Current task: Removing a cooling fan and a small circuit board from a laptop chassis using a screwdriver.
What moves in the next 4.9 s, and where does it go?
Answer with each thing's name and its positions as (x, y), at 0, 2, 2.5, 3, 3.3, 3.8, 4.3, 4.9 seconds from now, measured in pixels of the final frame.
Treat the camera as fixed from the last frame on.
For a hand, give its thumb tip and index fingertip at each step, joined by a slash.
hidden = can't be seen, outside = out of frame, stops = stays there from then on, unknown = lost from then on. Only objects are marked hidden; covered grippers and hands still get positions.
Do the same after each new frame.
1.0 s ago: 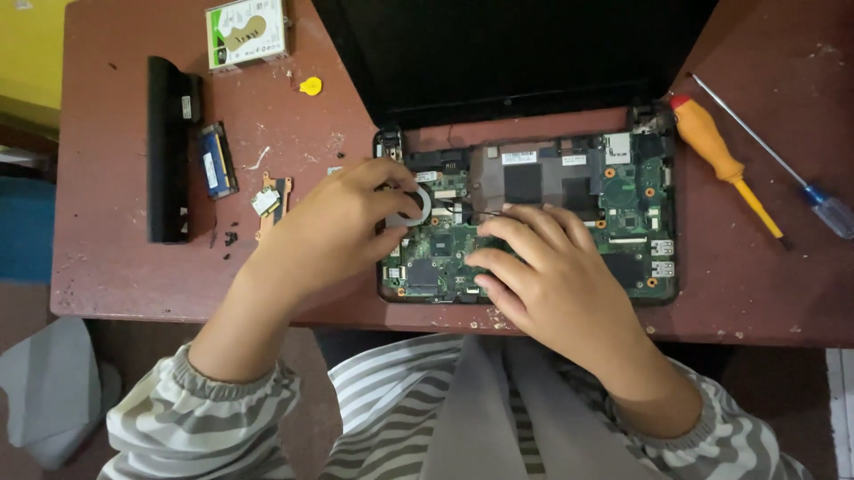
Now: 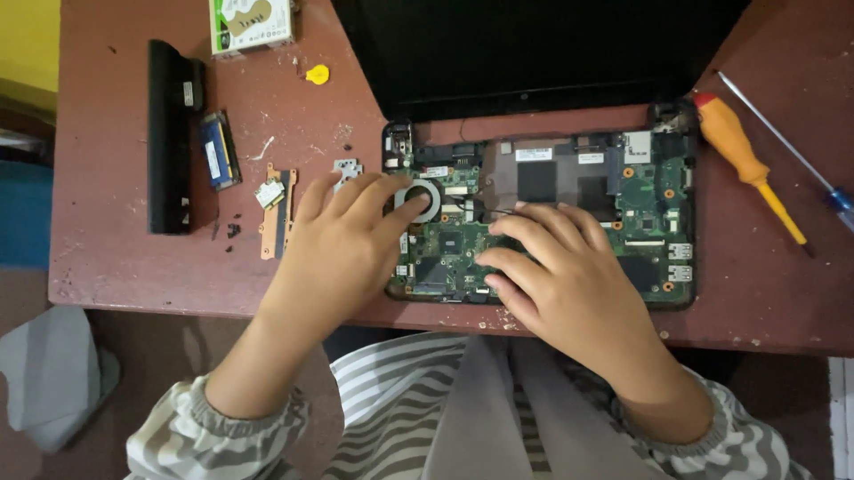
orange and red screwdriver: (745, 160) (745, 160) (751, 162) (726, 289) (694, 451) (624, 467) (615, 457) (711, 346)
left hand: (385, 220)/(420, 200) (335, 152)/(344, 160) (331, 142)/(326, 143) (408, 295)/(409, 290) (490, 348)/(448, 330) (491, 356)/(447, 337) (490, 346)/(447, 345) (427, 322)/(406, 251)

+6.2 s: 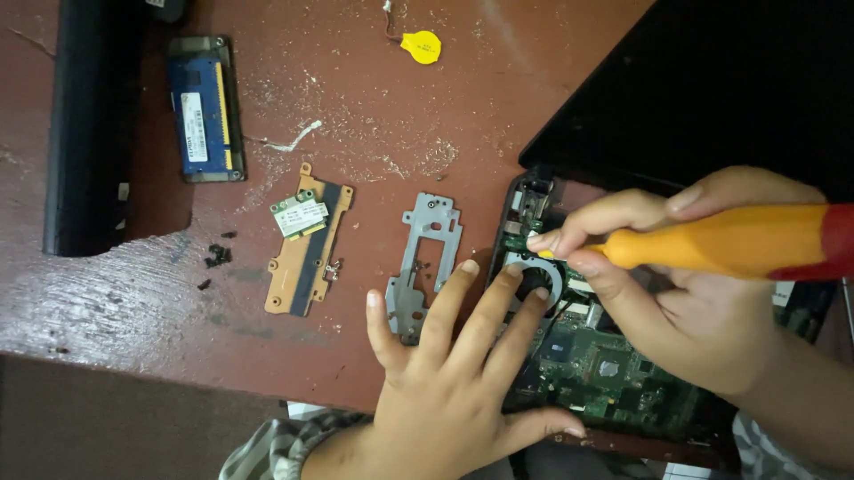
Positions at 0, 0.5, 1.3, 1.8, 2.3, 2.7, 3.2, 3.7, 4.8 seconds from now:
orange and red screwdriver: (694, 245) (686, 277) (661, 270) (657, 278) (644, 292) (653, 287) (718, 288) (712, 351) (676, 329)
left hand: (594, 430)/(538, 294) (595, 427)/(537, 293) (600, 431)/(540, 291) (597, 429)/(541, 289) (598, 427)/(541, 292) (597, 422)/(542, 289) (615, 417)/(562, 294) (616, 416)/(565, 303) (609, 414)/(555, 302)
right hand: (589, 250)/(580, 230) (570, 257)/(542, 255) (612, 293)/(620, 240) (668, 333)/(669, 305) (631, 344)/(657, 337) (691, 318)/(667, 282) (738, 274)/(693, 241) (740, 332)/(680, 314) (679, 318)/(665, 266)

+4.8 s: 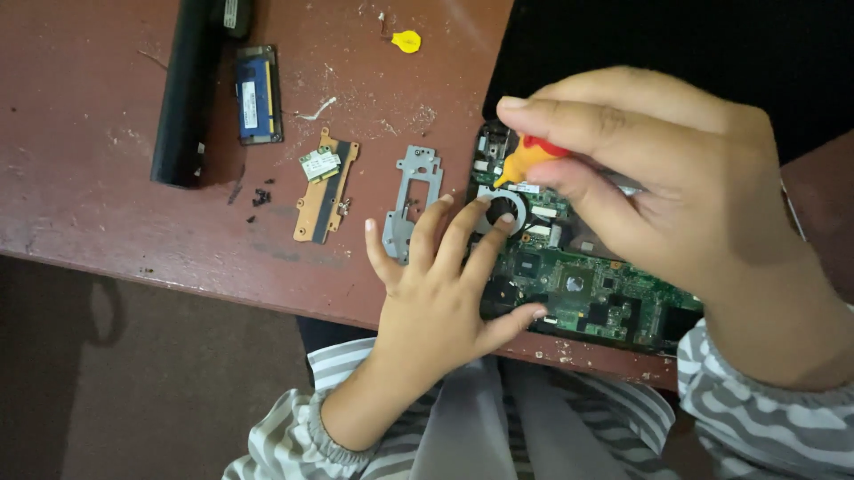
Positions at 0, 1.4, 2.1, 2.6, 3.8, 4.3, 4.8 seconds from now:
orange and red screwdriver: (526, 159) (526, 146) (508, 156) (530, 167) (520, 150) (524, 156) (532, 147)
right hand: (527, 152)/(506, 112) (540, 150)/(513, 101) (553, 177)/(526, 174) (550, 197)/(545, 141) (553, 151)/(533, 115) (517, 173)/(537, 146) (571, 150)/(548, 105)

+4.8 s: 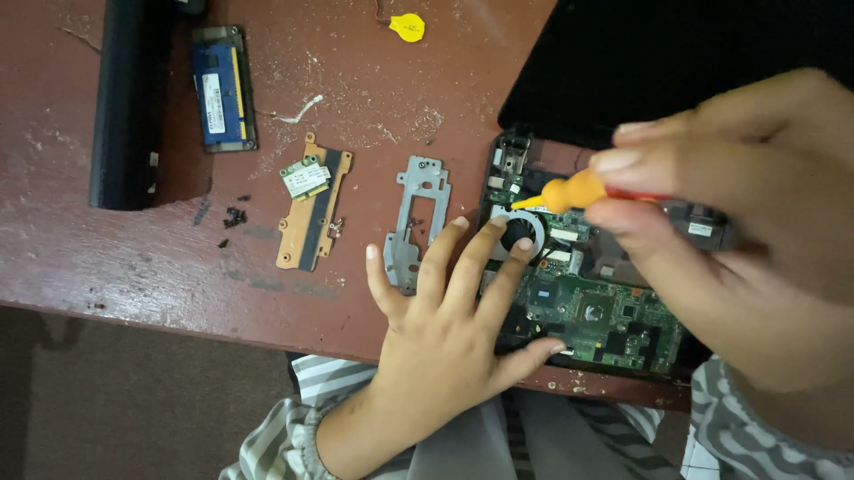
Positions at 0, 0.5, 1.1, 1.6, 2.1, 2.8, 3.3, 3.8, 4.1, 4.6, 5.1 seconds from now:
orange and red screwdriver: (576, 191) (583, 212) (573, 211) (585, 202) (582, 206) (577, 201) (579, 201) (597, 204) (592, 203) (589, 264) (612, 264)
left hand: (566, 337)/(521, 246) (563, 336)/(525, 250) (575, 360)/(543, 242) (573, 346)/(523, 243) (554, 321)/(514, 258) (555, 322)/(511, 261) (562, 327)/(515, 263) (568, 346)/(524, 274) (568, 342)/(529, 277) stops
right hand: (627, 201)/(598, 141) (570, 256)/(581, 241) (628, 248)/(606, 203) (596, 244)/(616, 178) (602, 250)/(605, 184) (586, 259)/(594, 215) (583, 233)/(609, 172) (621, 160)/(598, 120) (532, 184)/(577, 175) (555, 225)/(567, 234) (616, 230)/(601, 241)

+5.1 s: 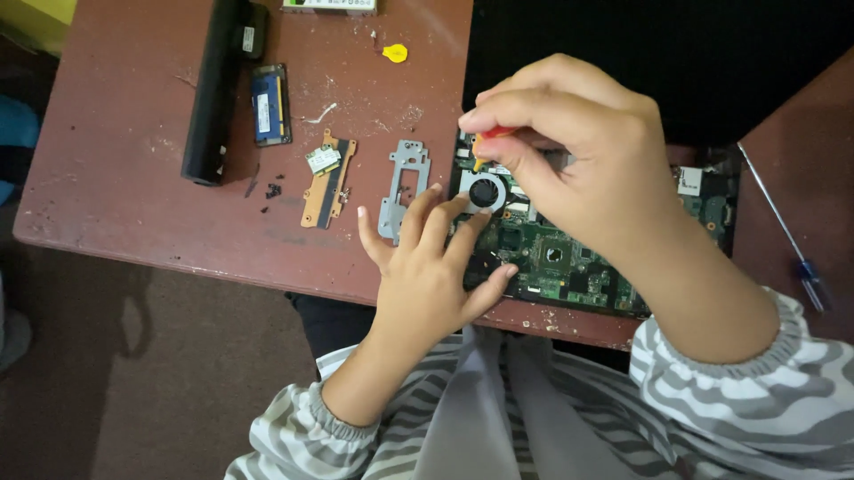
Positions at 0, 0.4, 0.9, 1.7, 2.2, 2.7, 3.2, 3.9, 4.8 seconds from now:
orange and red screwdriver: (484, 145) (514, 174) (845, 291) (772, 396) (726, 393) (699, 371) (695, 286) (593, 205) (529, 224)
small black screw: hidden hidden hidden (584, 324) (555, 301) (537, 291) hidden hidden hidden
left hand: (516, 260)/(484, 217) (523, 273)/(486, 217) (403, 133)/(404, 138) (574, 308)/(582, 315) (547, 296)/(556, 303) (525, 284)/(533, 288) (496, 246)/(476, 202) (479, 228)/(473, 212) (482, 229)/(478, 210)
right hand: (484, 123)/(469, 125) (507, 172)/(504, 147) outside outside (841, 477)/(802, 398) (790, 440)/(745, 376) (807, 353)/(733, 286) (608, 218)/(626, 191) (529, 262)/(527, 247)

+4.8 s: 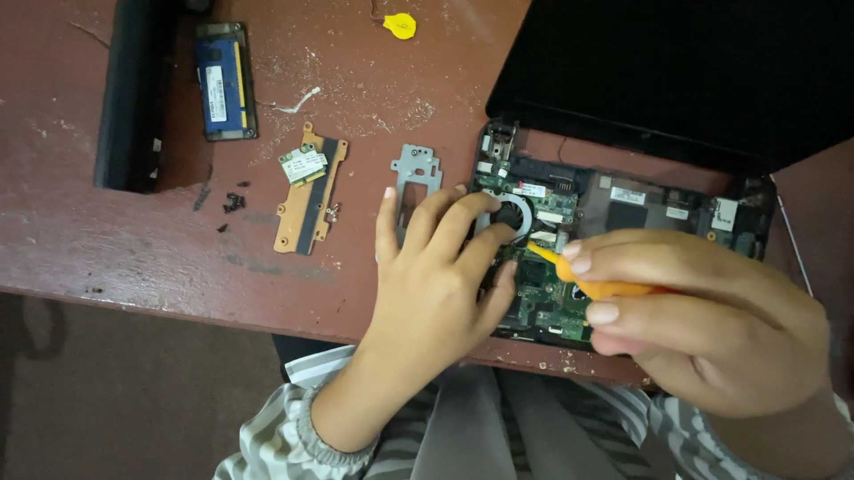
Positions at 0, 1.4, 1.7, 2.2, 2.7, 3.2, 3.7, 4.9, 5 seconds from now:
orange and red screwdriver: (594, 280) (615, 249) (601, 255) (594, 255) (610, 254) (614, 244) (599, 256) (627, 264) (620, 267)
left hand: (510, 260)/(505, 237) (508, 261)/(506, 236) (507, 258)/(507, 235) (508, 258)/(507, 234) (510, 259)/(508, 235) (509, 259)/(506, 235) (507, 256)/(508, 233) (504, 249)/(491, 258) (504, 250)/(491, 261)
right hand: (592, 328)/(594, 312) (628, 255)/(615, 209) (583, 246)/(629, 217) (595, 237)/(617, 235) (599, 244)/(628, 225) (614, 238)/(629, 212) (606, 239)/(603, 222) (573, 255)/(598, 235) (583, 261)/(601, 236)

